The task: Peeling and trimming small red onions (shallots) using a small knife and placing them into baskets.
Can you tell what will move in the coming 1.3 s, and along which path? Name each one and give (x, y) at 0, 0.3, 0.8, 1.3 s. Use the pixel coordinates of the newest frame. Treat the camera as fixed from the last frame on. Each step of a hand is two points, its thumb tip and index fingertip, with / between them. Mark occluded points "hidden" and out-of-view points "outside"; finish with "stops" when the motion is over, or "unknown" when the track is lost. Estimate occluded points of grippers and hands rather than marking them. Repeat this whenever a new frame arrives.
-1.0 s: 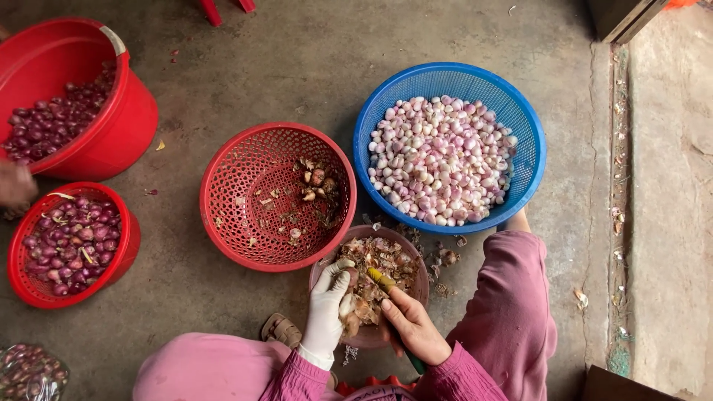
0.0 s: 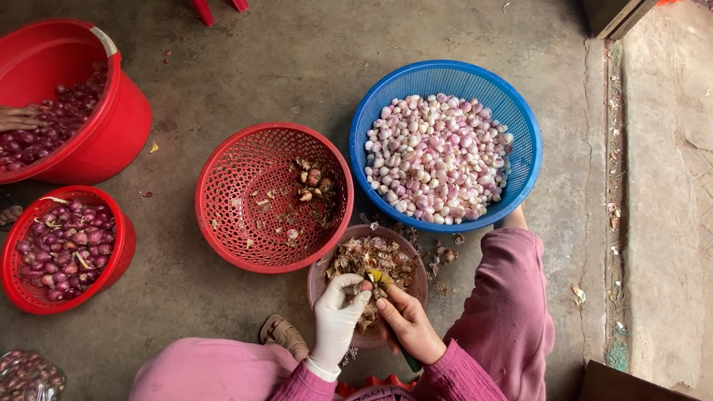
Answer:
small knife with green handle: (393, 322) (392, 322) (403, 305) (385, 314)
small shallot: (365, 286) (360, 281) stops
left hand: (369, 299)/(365, 282) (356, 287)/(358, 271) (351, 286)/(351, 266) (357, 290)/(355, 274)
right hand: (380, 302)/(373, 302) (382, 303)/(371, 299) (395, 288)/(399, 253) (381, 305)/(365, 288)

